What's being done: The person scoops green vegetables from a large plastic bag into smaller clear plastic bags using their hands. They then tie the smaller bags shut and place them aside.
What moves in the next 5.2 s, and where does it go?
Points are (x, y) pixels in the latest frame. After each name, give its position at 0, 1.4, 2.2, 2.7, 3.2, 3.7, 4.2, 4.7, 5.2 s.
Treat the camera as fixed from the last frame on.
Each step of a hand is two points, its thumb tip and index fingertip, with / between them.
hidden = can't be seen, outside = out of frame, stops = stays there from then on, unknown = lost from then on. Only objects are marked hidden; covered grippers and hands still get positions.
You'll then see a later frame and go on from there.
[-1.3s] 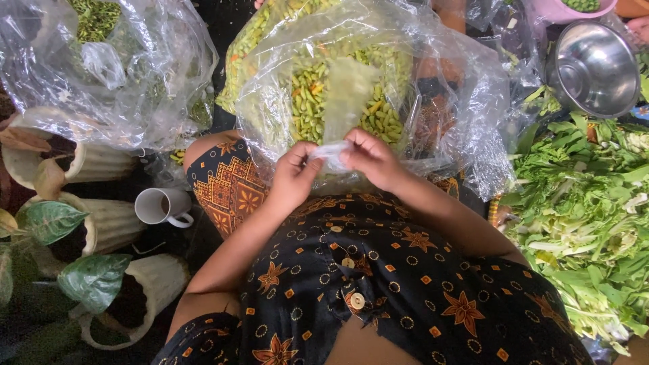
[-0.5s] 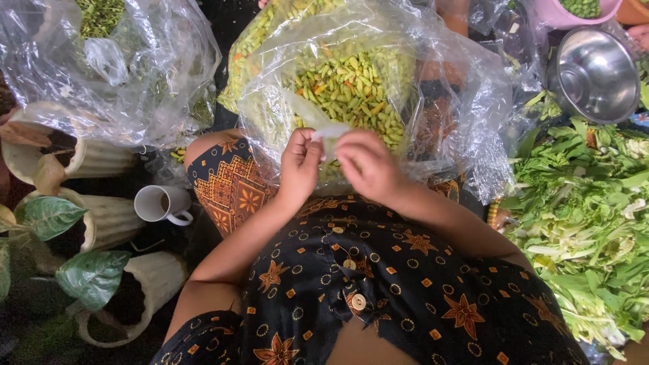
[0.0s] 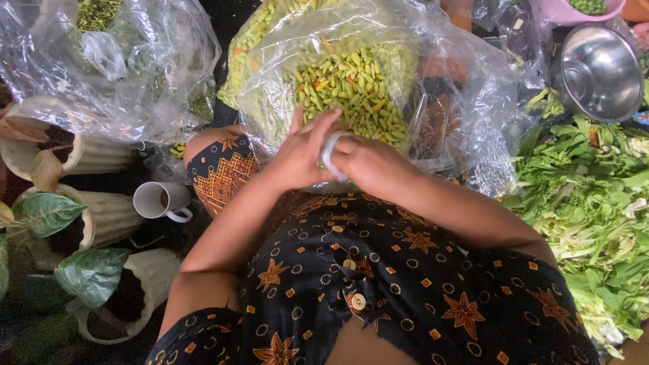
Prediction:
small clear plastic bag: (331, 155) (339, 117) (323, 117) (338, 114) (329, 113) (323, 120) (332, 116) (330, 113) (324, 117)
left hand: (342, 173)/(342, 111) (362, 127)/(349, 83) (341, 138)/(310, 67) (353, 132)/(325, 65) (345, 132)/(308, 63) (341, 137)/(300, 70) (347, 137)/(312, 66) (346, 132)/(304, 63) (338, 136)/(298, 71)
right hand: (343, 166)/(334, 162) (347, 118)/(331, 102) (359, 153)/(351, 117) (360, 91)/(351, 77) (354, 132)/(352, 98) (354, 137)/(351, 107) (366, 103)/(354, 86) (348, 83)/(345, 78) (359, 153)/(356, 124)

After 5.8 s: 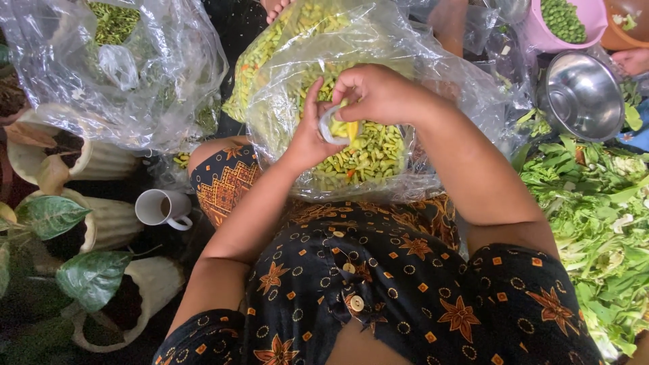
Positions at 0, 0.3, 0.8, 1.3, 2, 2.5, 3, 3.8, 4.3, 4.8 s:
small clear plastic bag: (338, 126) (333, 124) (336, 117) (331, 135) (336, 166) (351, 115) (354, 143) (341, 138) (341, 147) (341, 174)
left hand: (351, 142)/(319, 79) (346, 142)/(307, 79) (325, 122)/(305, 82) (335, 139)/(306, 78) (349, 150)/(355, 148) (337, 83)/(340, 81) (351, 135)/(357, 128) (345, 143)/(347, 140) stops
right hand: (342, 113)/(338, 103) (352, 102)/(345, 106) (351, 113)/(341, 95) (339, 130)/(329, 122) (356, 141)/(347, 133) (373, 153)/(363, 163) (363, 130)/(361, 128) (345, 139)/(348, 132) (343, 143)/(342, 134) (342, 146)/(341, 145)

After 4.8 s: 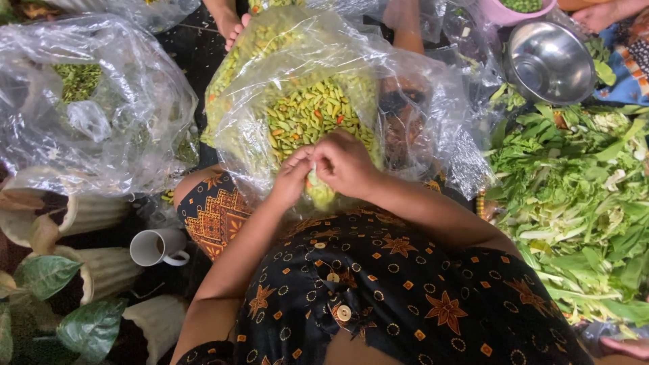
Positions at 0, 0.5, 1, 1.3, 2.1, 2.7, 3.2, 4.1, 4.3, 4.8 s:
small clear plastic bag: (319, 186) (315, 155) hidden hidden hidden hidden hidden hidden hidden hidden
small clear plastic bag: hidden hidden hidden (484, 113) (340, 103) (320, 101) (310, 133) (307, 137) (293, 150) (306, 174)
left hand: (315, 159)/(323, 153) (314, 135)/(315, 136) (271, 9)/outside (323, 102)/(320, 82) (319, 158)/(309, 160) (305, 162)/(318, 159) (307, 173)/(317, 175) (299, 160)/(300, 158) (303, 161)/(309, 159) (310, 179)/(314, 135)
right hand: (315, 158)/(314, 157) (353, 136)/(350, 115) (465, 125)/(475, 113) (484, 125)/(480, 124) (314, 178)/(324, 151) (342, 150)/(329, 145) (331, 178)/(336, 178) (325, 169)/(316, 173) (315, 166)/(310, 166) (315, 182)/(306, 184)

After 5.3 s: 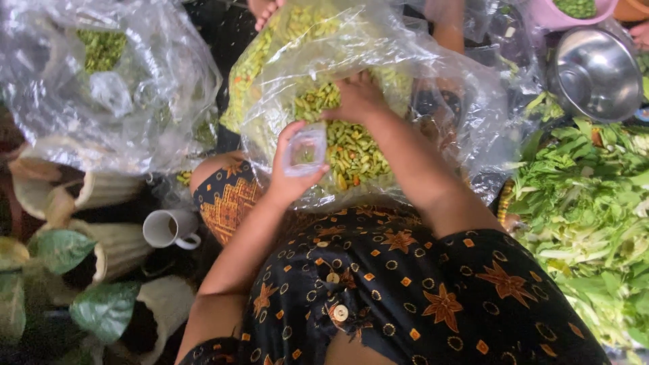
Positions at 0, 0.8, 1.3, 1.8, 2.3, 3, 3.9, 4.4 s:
small clear plastic bag: (304, 150) (329, 141) (335, 139) (324, 134) (333, 147) (330, 140) (338, 139) (332, 137)
left hand: (328, 167)/(303, 123) (346, 162)/(337, 124) (354, 155)/(340, 125) (343, 151)/(315, 98) (348, 166)/(328, 107) (348, 160)/(316, 100) (346, 155)/(319, 96) (336, 163)/(311, 94)
right hand: (317, 115)/(329, 73) (359, 116)/(354, 105) (341, 133)/(336, 129) (349, 192)/(350, 141) (369, 136)/(357, 119) (361, 128)/(354, 125) (348, 129)/(334, 118) (350, 134)/(342, 124)

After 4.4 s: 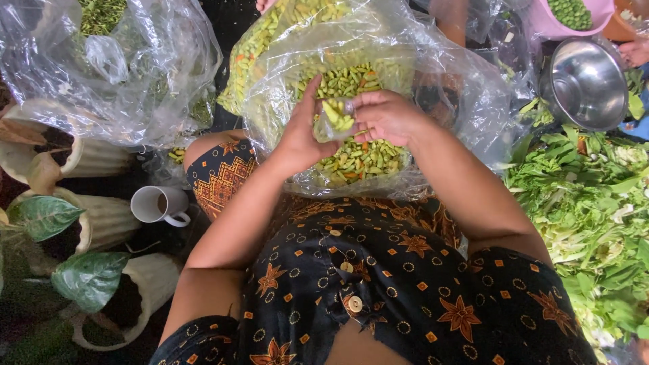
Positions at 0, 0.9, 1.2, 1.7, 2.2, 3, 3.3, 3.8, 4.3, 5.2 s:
small clear plastic bag: (336, 119) (335, 119) (350, 121) (348, 144) (339, 89) (344, 121) (347, 123) (346, 140) (341, 168) hidden
left hand: (338, 145)/(319, 72) (338, 143)/(308, 64) (352, 133)/(358, 134) (349, 151)/(355, 149) (342, 53)/(341, 39) (340, 119)/(345, 113) (342, 127)/(346, 123) (345, 137)/(350, 137) (340, 142)/(355, 141) unknown
right hand: (353, 117)/(345, 107) (349, 116)/(339, 107) (383, 99)/(367, 92) (371, 136)/(367, 136) (364, 153)/(355, 160) (339, 133)/(346, 124) (353, 125)/(355, 120) (347, 134)/(345, 128) (348, 134)/(346, 132) (506, 115)/(518, 108)

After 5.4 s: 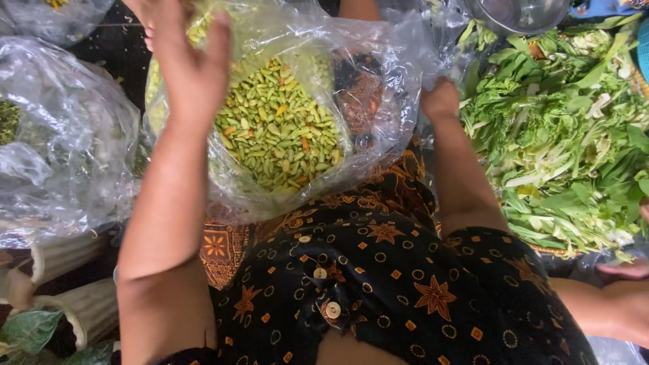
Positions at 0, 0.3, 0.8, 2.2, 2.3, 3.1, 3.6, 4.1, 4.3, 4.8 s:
small clear plastic bag: (446, 71) (419, 34) (311, 93) (269, 135) (263, 125) (260, 131) (227, 174) (231, 159) (239, 153) (260, 129)
left hand: (231, 25)/(224, 5) (320, 108)/(307, 70) (284, 170)/(287, 164) (273, 175)/(276, 167) (274, 171)/(265, 160) (280, 171)/(254, 144) (255, 163)/(220, 141) (266, 153)/(220, 124) (272, 157)/(231, 123) (288, 142)/(259, 112)
right hand: (425, 87)/(429, 85) (428, 43)/(424, 46) (319, 134)/(302, 134) (289, 153)/(293, 159) (289, 149)/(290, 152) (294, 146)/(290, 138) (265, 132)/(265, 107) (292, 189)/(272, 161) (303, 164)/(285, 147) (260, 139)/(237, 125)

